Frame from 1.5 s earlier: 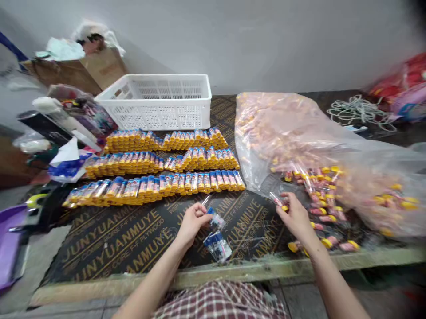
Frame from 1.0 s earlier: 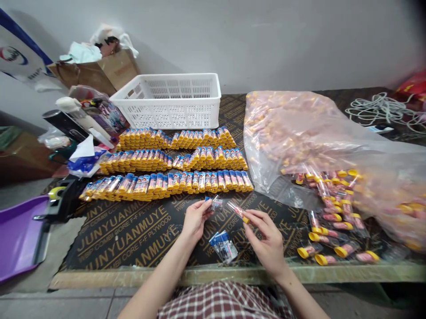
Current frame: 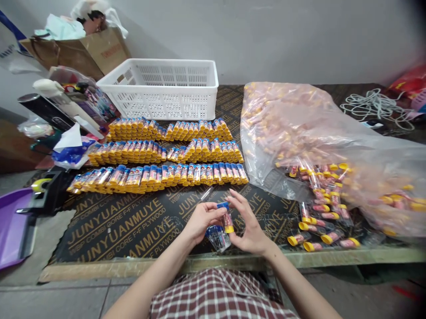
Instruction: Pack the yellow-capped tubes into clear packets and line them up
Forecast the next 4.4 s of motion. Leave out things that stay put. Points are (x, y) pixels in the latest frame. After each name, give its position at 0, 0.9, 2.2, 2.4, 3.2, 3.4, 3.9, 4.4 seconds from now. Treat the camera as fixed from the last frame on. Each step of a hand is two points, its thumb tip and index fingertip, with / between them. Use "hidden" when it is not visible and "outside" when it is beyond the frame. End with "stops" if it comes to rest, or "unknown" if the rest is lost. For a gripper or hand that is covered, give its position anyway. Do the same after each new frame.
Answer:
yellow-capped pink tube: (228, 221) (231, 207) hidden hidden hidden hidden hidden hidden
clear packet with blue top: (226, 214) (230, 203) hidden hidden hidden hidden hidden hidden
yellow-capped pink tube: hidden hidden hidden hidden (266, 197) (254, 199) (237, 204) (220, 206)
clear packet with blue top: hidden hidden (220, 233) (221, 234) (220, 215) (217, 202) (211, 197) (211, 199)
left hand: (228, 210)/(226, 212) (225, 211)/(224, 209) (214, 226)/(213, 231) (214, 226)/(212, 229) (218, 213)/(210, 213) (217, 203)/(211, 201) (209, 193)/(207, 197) (208, 192)/(206, 196)
right hand: (233, 230)/(227, 199) (237, 217)/(227, 189) (284, 159)/(288, 156) unknown

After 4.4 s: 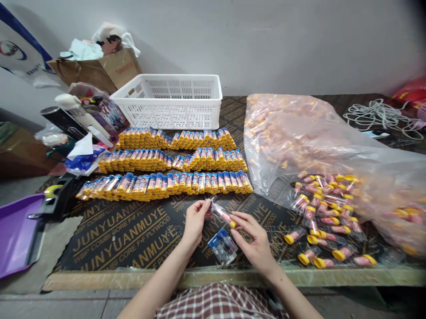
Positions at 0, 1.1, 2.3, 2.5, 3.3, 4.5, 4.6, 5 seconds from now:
yellow-capped pink tube: (225, 216) (231, 233) hidden hidden hidden hidden hidden hidden
clear packet with blue top: (216, 208) (229, 226) hidden hidden hidden hidden hidden hidden
yellow-capped pink tube: hidden hidden (299, 197) (289, 197) (231, 216) (231, 232) (231, 232) (233, 215)
clear packet with blue top: hidden hidden (222, 226) (214, 213) (213, 207) (229, 226) (229, 226) (232, 210)
left hand: (212, 201)/(211, 206) (233, 224)/(230, 223) (220, 226)/(213, 226) (216, 216)/(210, 211) (209, 200)/(208, 206) (233, 226)/(234, 228) (233, 226)/(234, 228) (228, 221)/(228, 221)
right hand: (236, 229)/(229, 218) (237, 244)/(231, 210) (300, 201)/(294, 199) (285, 200)/(283, 197) (238, 228)/(233, 212) (237, 243)/(231, 209) (237, 243)/(232, 209) (238, 222)/(233, 193)

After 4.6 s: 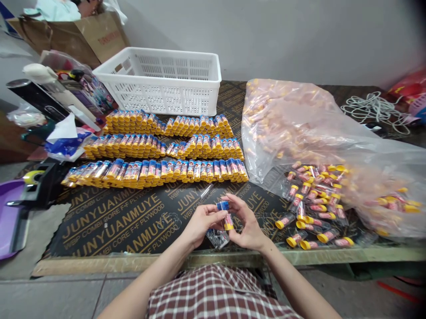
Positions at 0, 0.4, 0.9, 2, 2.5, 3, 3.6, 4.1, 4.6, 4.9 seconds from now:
yellow-capped pink tube: (226, 219) (229, 202) (236, 165) (228, 165) (228, 165) (228, 165) (228, 165) (228, 165) hidden hidden
clear packet with blue top: (224, 213) (228, 197) (235, 163) (228, 163) (228, 163) (228, 163) (228, 163) (228, 163) hidden hidden
yellow-capped pink tube: hidden hidden hidden (245, 200) (234, 203) (221, 206) (227, 216) (227, 217) (223, 186) (221, 167)
clear packet with blue top: hidden hidden (220, 225) (212, 197) (213, 195) (213, 195) (225, 210) (225, 210) (222, 182) (220, 165)
left hand: (228, 213)/(229, 214) (223, 208)/(223, 208) (216, 219)/(214, 218) (215, 200)/(210, 195) (209, 190)/(207, 195) (215, 195)/(213, 192) (229, 210)/(229, 216) (231, 212)/(229, 219) (220, 207)/(220, 208) (217, 224)/(214, 223)
right hand: (231, 228)/(228, 196) (234, 209)/(230, 181) (233, 172)/(231, 149) (246, 206)/(247, 197) (239, 214)/(237, 204) (232, 217)/(224, 212) (233, 224)/(229, 194) (231, 226)/(228, 195) (227, 195)/(220, 170) (220, 171)/(214, 151)

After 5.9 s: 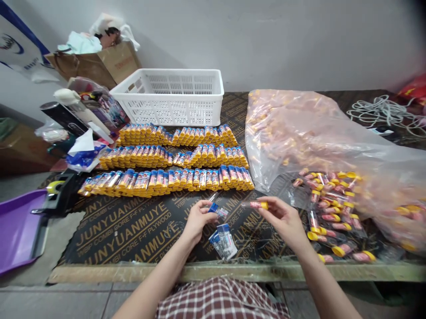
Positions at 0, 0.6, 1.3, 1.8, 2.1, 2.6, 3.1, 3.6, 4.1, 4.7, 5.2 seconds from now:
yellow-capped pink tube: (256, 205) (237, 211) (225, 219) (231, 229) (231, 229) (215, 180) (219, 175) (219, 175) (219, 175) hidden hidden
clear packet with blue top: (218, 211) (215, 205) (222, 213) (229, 222) (229, 222) (215, 178) (218, 173) (218, 173) (218, 173) hidden hidden
yellow-capped pink tube: (295, 232) (295, 232) (295, 232) (295, 232) (295, 232) (295, 232) (295, 232) (282, 225) (256, 212) (241, 209) (229, 217)
clear packet with blue top: hidden hidden hidden hidden hidden hidden hidden (226, 236) (220, 208) (219, 203) (222, 208)
left hand: (220, 214)/(212, 207) (211, 198)/(210, 202) (228, 215)/(229, 218) (232, 220)/(234, 221) (233, 220)/(235, 221) (224, 179)/(215, 175) (225, 204)/(221, 207) (220, 227)/(221, 231) (223, 213)/(214, 206) (215, 198)/(214, 203) (225, 207)/(223, 200)
right hand: (260, 209)/(259, 200) (245, 222)/(240, 212) (236, 228)/(233, 204) (238, 239)/(227, 207) (238, 238)/(228, 206) (271, 209)/(275, 195) (292, 224)/(301, 221) (282, 228)/(277, 212) (261, 220)/(260, 212) (248, 225)/(245, 216) (240, 229)/(234, 215)

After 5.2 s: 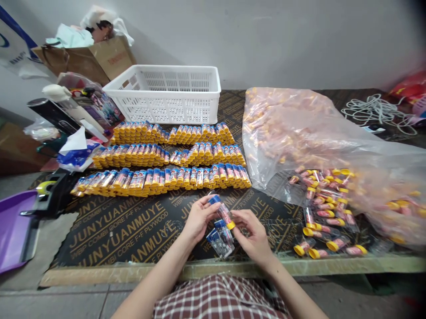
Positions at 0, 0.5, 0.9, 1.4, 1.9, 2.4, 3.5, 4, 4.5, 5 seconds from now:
yellow-capped pink tube: (226, 215) (232, 230) (231, 229) (229, 217) hidden hidden hidden hidden hidden hidden
clear packet with blue top: (219, 206) (229, 222) (229, 222) (227, 212) hidden hidden hidden hidden hidden hidden
yellow-capped pink tube: (309, 216) (309, 216) (309, 216) (309, 216) (309, 216) (298, 210) (239, 210) (228, 211) (227, 223) (232, 228)
clear packet with blue top: hidden hidden hidden hidden hidden (223, 232) (217, 204) (215, 202) (225, 216) (230, 222)
left hand: (222, 205)/(220, 198) (233, 220)/(233, 218) (234, 221)/(232, 219) (230, 207)/(227, 207) (216, 167)/(207, 163) (218, 225)/(217, 227) (215, 199)/(213, 200) (210, 194)/(208, 198) (229, 213)/(227, 211) (235, 221)/(231, 219)
right hand: (237, 226)/(231, 213) (237, 239)/(229, 207) (238, 239)/(231, 207) (236, 233)/(239, 199) (269, 213)/(269, 200) (293, 209)/(294, 201) (246, 224)/(243, 212) (239, 228)/(232, 214) (236, 231)/(234, 204) (237, 239)/(232, 207)

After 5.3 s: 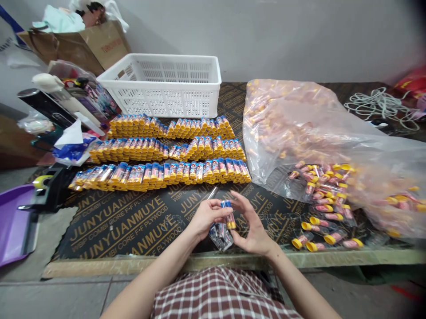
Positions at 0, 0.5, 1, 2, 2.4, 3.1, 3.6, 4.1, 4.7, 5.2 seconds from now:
yellow-capped pink tube: hidden hidden (306, 222) (236, 203) (232, 197) (220, 201) (227, 218) (227, 217) hidden hidden
clear packet with blue top: hidden (219, 223) (220, 224) (217, 225) (209, 193) (211, 194) (225, 212) (225, 210) hidden hidden
empty clear tube: hidden hidden (294, 222) (228, 202) (236, 210) (254, 218) (267, 224) stops
left hand: (231, 207)/(226, 204) (210, 162)/(201, 159) (219, 217)/(216, 215) (210, 220)/(208, 221) (210, 193)/(206, 191) (209, 187)/(209, 190) (230, 211)/(229, 209) (229, 209)/(229, 208) (201, 160)/(191, 159) (212, 200)/(207, 199)
right hand: (235, 230)/(237, 196) (264, 214)/(264, 195) (306, 223)/(304, 222) (241, 208)/(239, 202) (241, 209)/(238, 200) (233, 215)/(226, 207) (233, 226)/(229, 195) (231, 227)/(231, 194) (265, 205)/(268, 188) (333, 157)/(337, 153)

